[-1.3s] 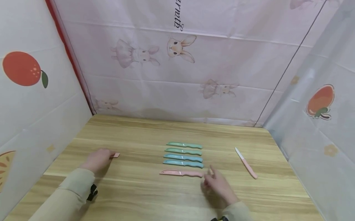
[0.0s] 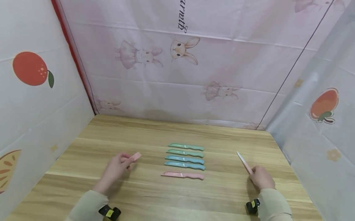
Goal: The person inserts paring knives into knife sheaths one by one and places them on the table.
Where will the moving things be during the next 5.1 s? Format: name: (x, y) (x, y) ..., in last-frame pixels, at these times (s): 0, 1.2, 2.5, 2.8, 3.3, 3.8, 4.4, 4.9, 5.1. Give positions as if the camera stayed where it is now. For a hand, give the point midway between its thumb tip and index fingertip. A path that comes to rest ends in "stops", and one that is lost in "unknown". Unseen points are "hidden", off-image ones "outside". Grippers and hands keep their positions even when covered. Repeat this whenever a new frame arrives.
pink knife sheath: (131, 160) (165, 173) (171, 175) (171, 176) (172, 177) (173, 178) stops
pink paring knife: (247, 166) (216, 168) (202, 177) (200, 177) (200, 178) (199, 179) (197, 179) (194, 180) (194, 180)
left hand: (130, 157) (165, 171) (171, 173) (171, 173) (173, 173) (173, 174) stops
right hand: (248, 173) (227, 165) (211, 170) (210, 171) (209, 172) (205, 173) stops

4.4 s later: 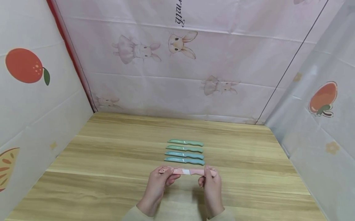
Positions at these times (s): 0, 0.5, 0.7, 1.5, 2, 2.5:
pink knife sheath: (171, 171) (172, 171) (172, 171) (174, 166) (173, 167) (171, 178)
pink paring knife: (194, 171) (191, 172) (190, 172) (189, 166) (188, 168) (186, 179)
left hand: (171, 168) (173, 168) (173, 169) (162, 163) (161, 166) (161, 181)
right hand: (202, 168) (200, 168) (200, 167) (205, 165) (204, 170) (201, 180)

